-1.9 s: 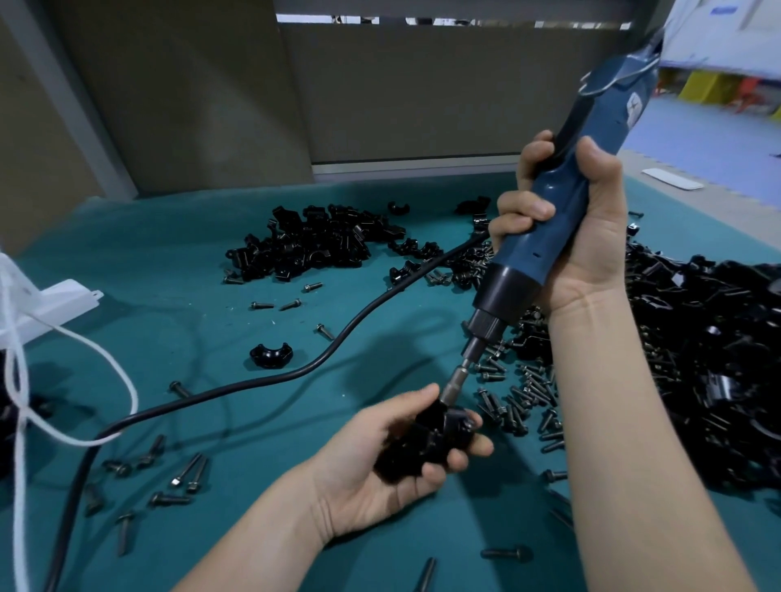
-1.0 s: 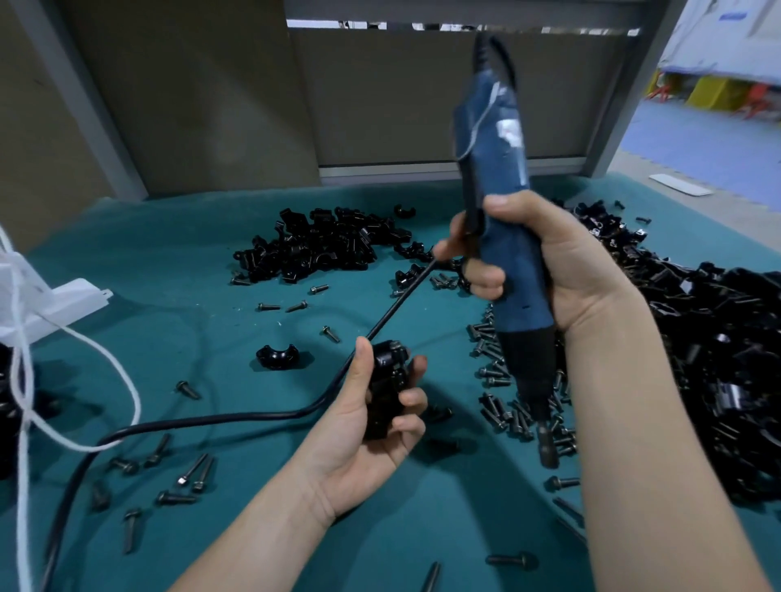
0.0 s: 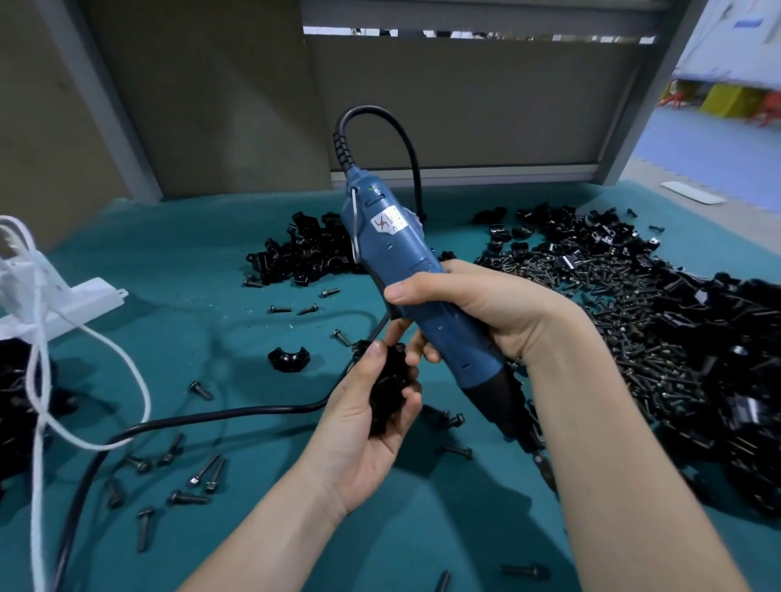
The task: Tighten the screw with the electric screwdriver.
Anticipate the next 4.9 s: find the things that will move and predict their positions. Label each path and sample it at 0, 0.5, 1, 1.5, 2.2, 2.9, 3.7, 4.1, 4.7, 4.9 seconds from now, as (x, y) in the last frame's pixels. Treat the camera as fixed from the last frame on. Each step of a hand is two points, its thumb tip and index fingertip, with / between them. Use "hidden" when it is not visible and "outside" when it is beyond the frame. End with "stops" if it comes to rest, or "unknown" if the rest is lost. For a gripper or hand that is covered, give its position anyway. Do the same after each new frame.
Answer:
blue electric screwdriver: (427, 303) (431, 311) (431, 305) (424, 315) (425, 316) (546, 230) (562, 236) (563, 238) (554, 234) (551, 233)
black ring clamp assembly: (384, 382) (389, 373) (384, 370) (382, 378) (383, 396) (392, 384) (409, 401) stops
left hand: (386, 342)/(407, 323) (417, 373)/(418, 358) (419, 370)/(387, 334) (397, 353)/(388, 346) (388, 349)/(412, 338) (416, 366)/(418, 373) (436, 382)/(432, 388) (438, 386)/(427, 393) (433, 382)/(426, 390) (431, 381)/(426, 391)
right hand: (381, 302)/(393, 308) (387, 320)/(393, 323) (387, 306)/(395, 311) (382, 308)/(385, 316) (379, 310)/(386, 318) (565, 157)/(520, 183) (609, 157)/(556, 183) (617, 162)/(557, 185) (596, 159)/(547, 184) (593, 159)/(544, 183)

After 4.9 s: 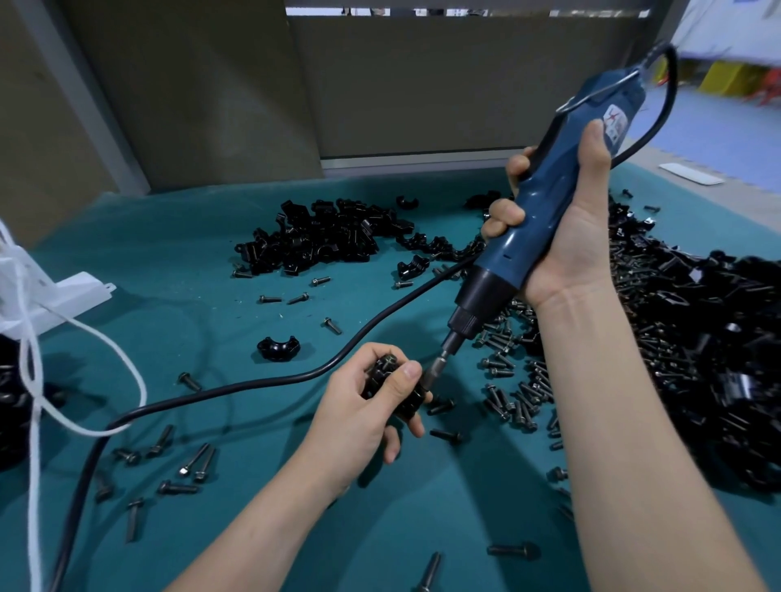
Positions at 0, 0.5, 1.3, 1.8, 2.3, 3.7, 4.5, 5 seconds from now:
blue electric screwdriver: (538, 211) (532, 211) (534, 240) (547, 228) (560, 215) (551, 222) (553, 232) (533, 238)
black ring clamp assembly: (393, 385) (390, 383) (407, 419) (421, 447) (369, 358) (395, 380) (374, 384) (372, 382)
right hand: (580, 132)/(530, 158) (569, 132)/(522, 161) (599, 180)/(549, 177) unknown

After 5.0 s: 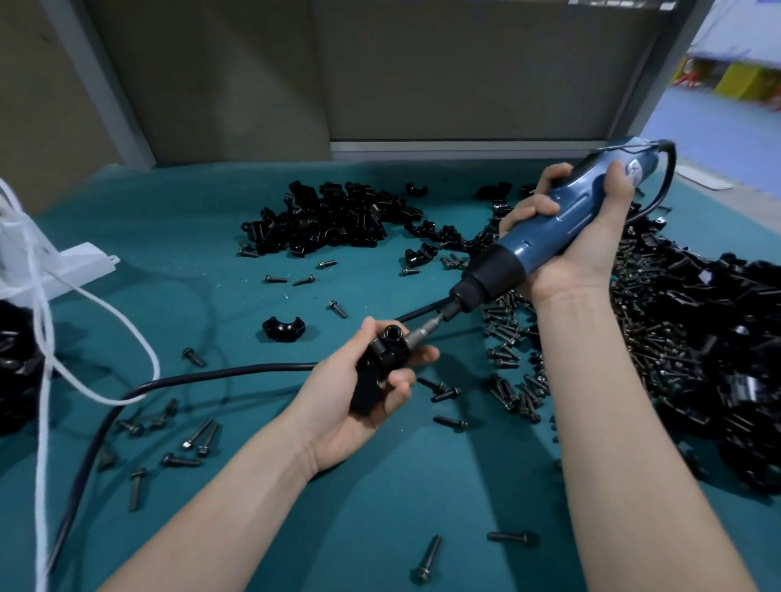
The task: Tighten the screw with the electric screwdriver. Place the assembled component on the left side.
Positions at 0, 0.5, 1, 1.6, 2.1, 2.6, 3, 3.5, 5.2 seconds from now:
left hand: (381, 320)/(405, 330) (373, 313)/(391, 339) (381, 314)/(391, 339) (398, 335)/(393, 363) (396, 335)/(387, 359) (391, 334)/(387, 356) (389, 332)/(388, 355) unknown
right hand: (603, 166)/(565, 176) (600, 171)/(562, 181) (597, 167)/(557, 178) (603, 166)/(564, 173) (599, 166)/(558, 173) (592, 164)/(553, 173) (595, 165)/(550, 172) (633, 164)/(583, 162) unknown

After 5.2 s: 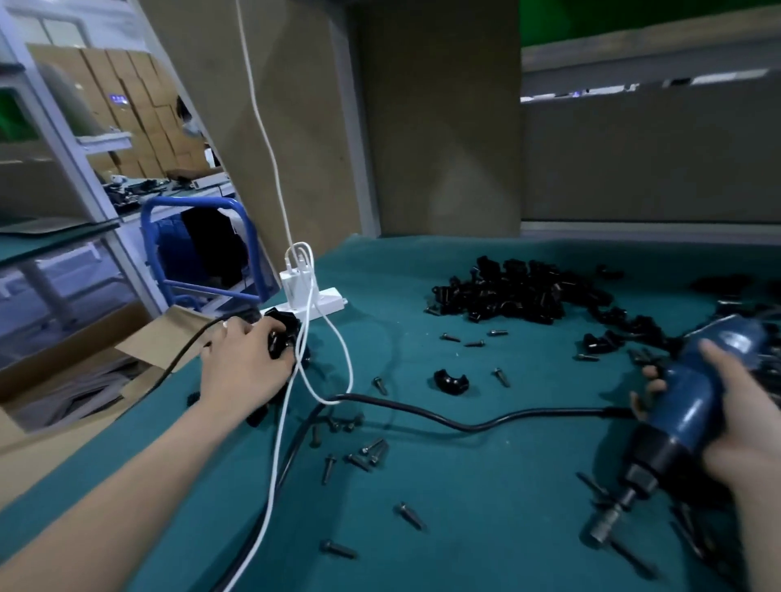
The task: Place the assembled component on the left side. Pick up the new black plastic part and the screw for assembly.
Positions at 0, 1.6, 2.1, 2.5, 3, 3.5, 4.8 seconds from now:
black plastic clamp half: hidden (490, 249) (516, 262) (542, 276) (587, 300) (503, 417) (546, 425)
black plastic clamp base: hidden hidden (762, 277) (748, 278) (635, 286) (565, 398) (567, 442)

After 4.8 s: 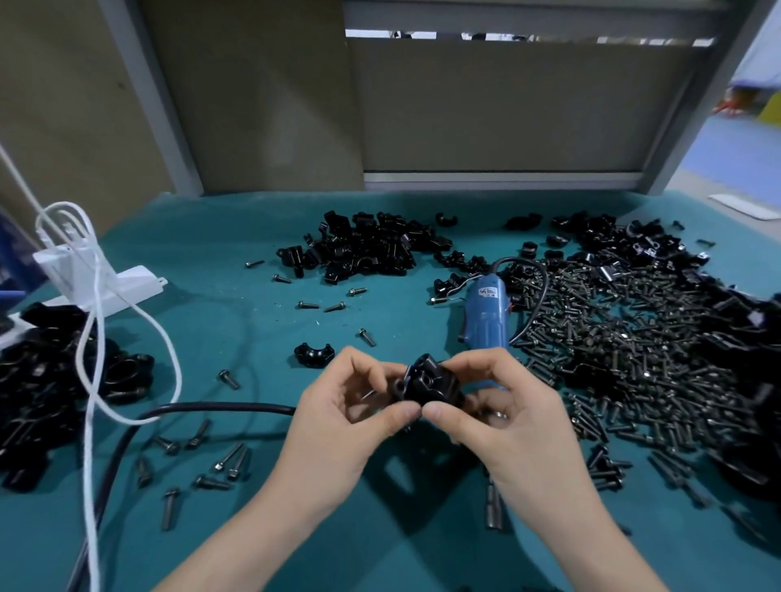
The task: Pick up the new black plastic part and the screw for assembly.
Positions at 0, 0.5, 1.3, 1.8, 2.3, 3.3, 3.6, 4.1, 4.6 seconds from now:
black plastic clamp half: (421, 381) (419, 401) (415, 409) (416, 409) (417, 407) (415, 409) (416, 409) (398, 413) (402, 414)
black plastic clamp base: (442, 393) (437, 411) (429, 419) (431, 420) (430, 428) (409, 453) stops
dark metal screw: hidden hidden hidden hidden hidden (629, 426) (626, 410) (399, 407) (396, 408)
left hand: (415, 412)/(389, 403) (441, 432)/(432, 387) (416, 441)/(425, 394) (414, 443)/(422, 393) (413, 438)/(429, 396) (420, 445)/(423, 404) (423, 445)/(422, 396) (419, 429)/(406, 407) (420, 431)/(406, 401)
right hand: (418, 414)/(439, 374) (413, 428)/(420, 384) (420, 436)/(412, 390) (418, 430)/(412, 379) (430, 420)/(425, 374) (620, 432)/(614, 419) (616, 419)/(615, 411) (411, 394)/(388, 392) (394, 399)/(396, 396)

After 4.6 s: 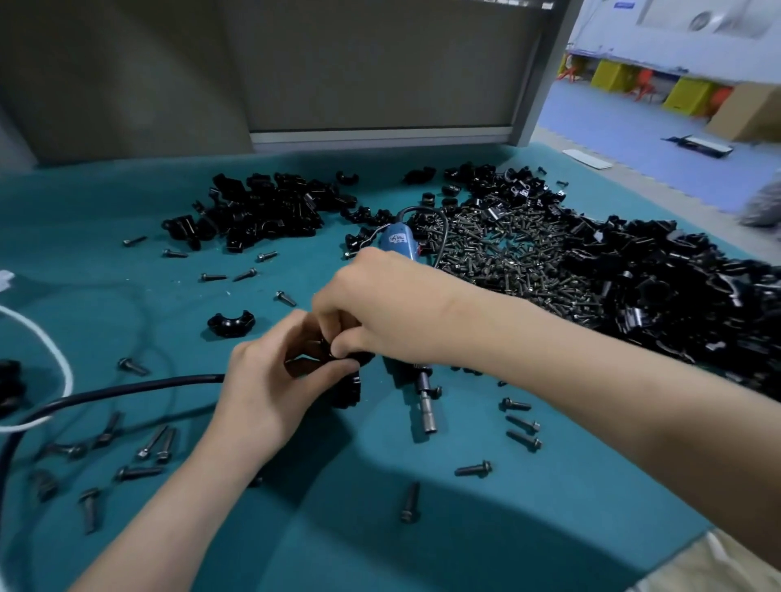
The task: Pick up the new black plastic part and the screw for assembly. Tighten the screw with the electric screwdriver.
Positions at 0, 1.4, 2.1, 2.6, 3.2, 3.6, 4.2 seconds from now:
blue electric screwdriver: (405, 299) (405, 299) (405, 299) (405, 299) (408, 302) (422, 173) (432, 184)
black plastic clamp half: (336, 356) (352, 352) (354, 351) (309, 326) (306, 332) (288, 326) (279, 336)
black plastic clamp base: (344, 388) (351, 386) (358, 371) (309, 359) (312, 358) (281, 345) (275, 351)
dark metal screw: (330, 349) (345, 354) (343, 353) hidden hidden hidden hidden
dark metal screw: (473, 469) (373, 341) hidden hidden hidden hidden hidden
left hand: (354, 369)/(338, 343) (364, 376)/(359, 333) (363, 377)/(359, 334) (329, 323)/(333, 284) (326, 323)/(334, 326) (333, 326)/(331, 320) (311, 334)/(296, 339)
right hand: (326, 341)/(327, 338) (368, 340)/(380, 331) (359, 327)/(365, 339) (328, 297)/(351, 293) (382, 301)/(417, 300) (397, 125)/(394, 128) (448, 123)/(421, 134)

